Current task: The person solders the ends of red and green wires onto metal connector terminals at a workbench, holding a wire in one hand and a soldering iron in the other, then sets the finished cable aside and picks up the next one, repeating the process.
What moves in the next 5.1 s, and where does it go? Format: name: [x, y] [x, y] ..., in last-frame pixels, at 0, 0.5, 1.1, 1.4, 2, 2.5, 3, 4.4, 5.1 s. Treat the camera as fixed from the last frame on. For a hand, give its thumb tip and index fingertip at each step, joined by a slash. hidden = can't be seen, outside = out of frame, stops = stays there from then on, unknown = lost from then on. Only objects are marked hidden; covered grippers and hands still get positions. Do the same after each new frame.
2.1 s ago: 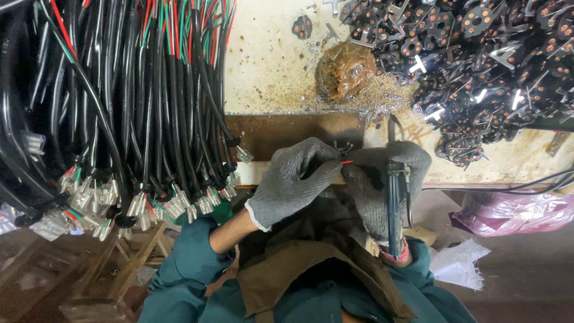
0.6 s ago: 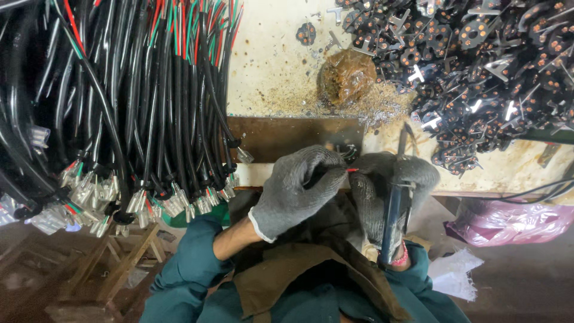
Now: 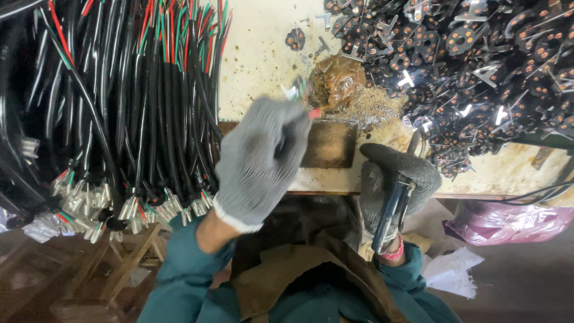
soldering iron: [397, 193] [366, 193] [365, 191] [366, 190] [372, 216] [365, 215] [368, 214] [396, 196] [392, 185]
black cable with round connector: [303, 108] [327, 164] [329, 156] [328, 154] [330, 152] [328, 153] [330, 155] [295, 149] [309, 144]
left hand: [309, 120]/[301, 112] [318, 171]/[320, 160] [323, 161]/[325, 150] [323, 166]/[323, 150] [326, 164]/[324, 151] [328, 177]/[326, 159] [330, 174]/[326, 159] [300, 157]/[295, 150] [327, 160]/[318, 154]
right hand: [365, 158]/[369, 150] [340, 162]/[342, 141] [335, 169]/[341, 145] [336, 167]/[340, 140] [355, 189]/[361, 179] [338, 207]/[346, 198] [343, 196]/[357, 187] [382, 172]/[379, 169] [383, 135]/[387, 131]

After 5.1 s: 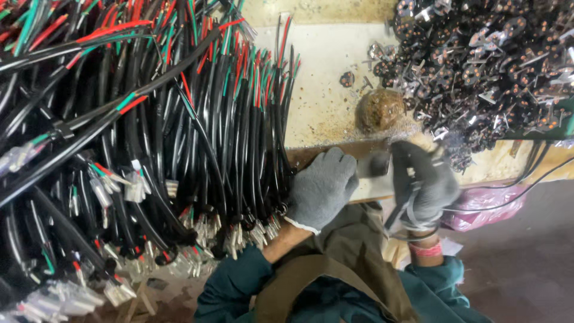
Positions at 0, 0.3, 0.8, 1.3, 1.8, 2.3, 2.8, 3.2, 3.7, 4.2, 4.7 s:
soldering iron: [414, 188] [403, 206] [371, 199] [425, 195] [402, 190] [413, 178] [409, 169] [417, 189] [390, 204] [403, 192] [405, 193]
black cable with round connector: [342, 164] [346, 161] [340, 160] [331, 164] [353, 173] [422, 181] hidden hidden hidden hidden hidden
black cable with red and green wires: hidden hidden hidden hidden hidden hidden [244, 136] [224, 171] [347, 185] [344, 187] [351, 185]
round black connector with metal terminal: [379, 165] [373, 151] [355, 158] [371, 156] stops
left hand: [354, 175]/[347, 171] [345, 168]/[344, 166] [336, 163]/[333, 167] [328, 172]/[328, 168] [348, 182]/[350, 175] [408, 194]/[404, 176] [254, 133]/[248, 112] [308, 177]/[298, 154] [347, 211]/[346, 196] [347, 197]/[344, 184] [350, 193]/[348, 186]
right hand: [397, 149]/[404, 145] [379, 171]/[395, 172] [364, 180]/[357, 165] [388, 177]/[410, 161] [379, 173]/[384, 164] [393, 156]/[408, 143] [387, 156]/[408, 146] [375, 165]/[388, 153] [363, 189]/[373, 175] [372, 189]/[382, 172] [362, 188]/[373, 170]

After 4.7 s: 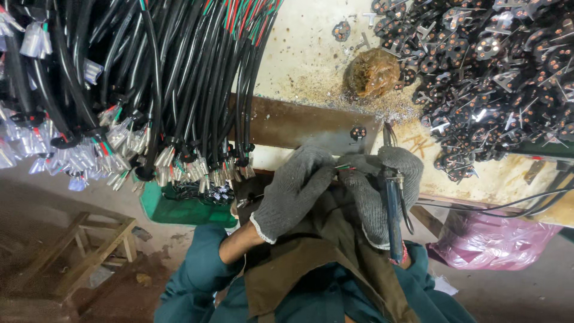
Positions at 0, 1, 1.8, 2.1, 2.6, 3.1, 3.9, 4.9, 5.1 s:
soldering iron: [392, 193] [394, 188] [378, 181] [398, 187] [379, 204] [375, 204] [371, 206] [360, 202] [382, 197]
black cable with red and green wires: [334, 168] [339, 171] [321, 157] [325, 156] [329, 157] [335, 159] [335, 160] [336, 155] [330, 154]
round black connector with metal terminal: [358, 133] [358, 133] [348, 145] [341, 146] [341, 146] [343, 145] [344, 147] [345, 141] [343, 138]
left hand: [329, 173]/[328, 166] [339, 175]/[337, 166] [324, 147]/[318, 140] [334, 156]/[330, 150] [334, 157]/[332, 148] [339, 166]/[340, 148] [340, 167]/[342, 151] [341, 151]/[334, 145] [338, 158]/[330, 146]
right hand: [347, 176]/[365, 159] [358, 173]/[389, 157] [350, 154]/[367, 143] [363, 168]/[373, 163] [356, 188]/[361, 182] [355, 181]/[365, 178] [367, 183]/[364, 192] [338, 180]/[345, 170] [347, 177]/[355, 165]

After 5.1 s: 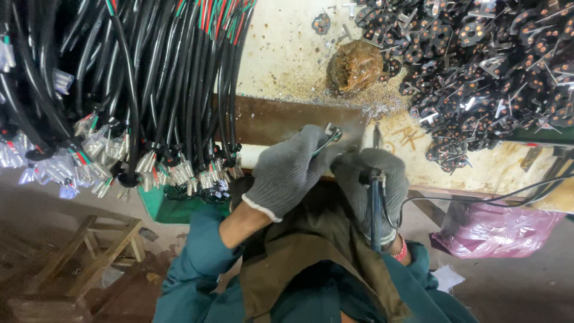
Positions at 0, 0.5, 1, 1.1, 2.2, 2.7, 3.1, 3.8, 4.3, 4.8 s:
soldering iron: [376, 190] [378, 194] [394, 181] [392, 180] [393, 183] [373, 179] [370, 181] [370, 179] [370, 177] [377, 200]
black cable with red and green wires: [321, 150] [326, 155] [336, 162] [339, 156] [329, 74] [332, 161] [335, 158] [333, 150] stops
round black connector with metal terminal: [334, 133] [335, 137] [337, 141] [338, 137] [318, 52] [337, 142] stops
left hand: [330, 153]/[321, 142] [326, 169]/[326, 157] [333, 172]/[334, 161] [337, 167]/[337, 160] [336, 84]/[329, 80] [325, 166]/[326, 151] [334, 164]/[332, 151] [331, 153]/[326, 144] [332, 162]/[330, 141] [331, 152]/[327, 146]
right hand: [340, 172]/[347, 160] [342, 171]/[343, 161] [348, 167]/[381, 145] [351, 167]/[386, 148] [365, 154]/[391, 150] [349, 160]/[350, 142] [342, 169]/[347, 142] [339, 164]/[345, 140] [336, 159]/[348, 140] [359, 178]/[360, 173]

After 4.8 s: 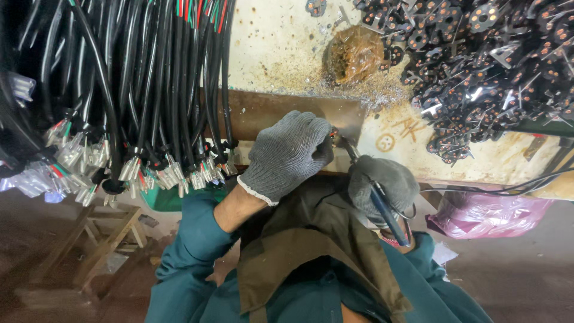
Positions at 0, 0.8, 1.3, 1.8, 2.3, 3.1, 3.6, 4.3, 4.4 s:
soldering iron: [375, 190] [359, 194] [356, 197] [354, 193] [431, 190] [407, 119] [365, 161] [344, 175] [339, 177]
black cable with red and green wires: [328, 140] [328, 141] [331, 146] [330, 142] [326, 138] [302, 133] stops
round black connector with metal terminal: [334, 135] [333, 132] [335, 136] [334, 133] [330, 132] [313, 122] [311, 123] [307, 129] [307, 129]
left hand: [327, 142]/[323, 137] [328, 150]/[327, 136] [329, 159]/[330, 142] [328, 155]/[330, 136] [323, 141]/[323, 132] [306, 127]/[303, 128] [305, 127]/[304, 127] [303, 139]/[298, 135] [303, 138]/[299, 134]
right hand: [357, 168]/[357, 163] [339, 185]/[349, 173] [339, 185]/[345, 177] [336, 187]/[343, 172] [385, 158]/[405, 152] [387, 79]/[415, 74] [337, 136]/[360, 127] [335, 157]/[337, 141] [329, 159]/[331, 147]

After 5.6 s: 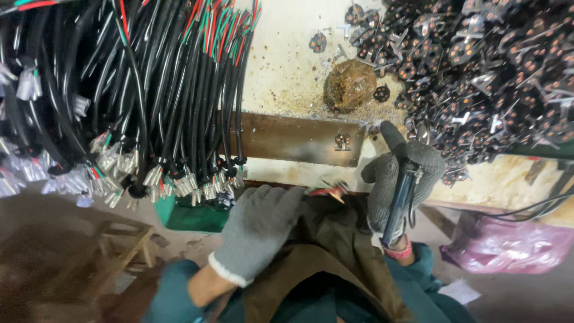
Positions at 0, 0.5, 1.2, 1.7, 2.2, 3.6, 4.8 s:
soldering iron: [404, 186] [405, 182] [408, 197] [375, 205] [398, 192] [393, 192] [374, 184]
black cable with red and green wires: hidden hidden [169, 117] [326, 185] [325, 169] [341, 174] [326, 118]
left hand: [294, 209]/[298, 182] [335, 202]/[340, 178] [229, 147]/[229, 125] [325, 197]/[327, 180] [321, 180]/[316, 169] [332, 184]/[330, 174] [346, 115]/[334, 112]
right hand: [379, 158]/[405, 153] [382, 153]/[401, 151] [380, 157]/[394, 156] [361, 167]/[371, 162] [366, 174]/[391, 160] [350, 178]/[376, 158] [341, 161]/[367, 151]

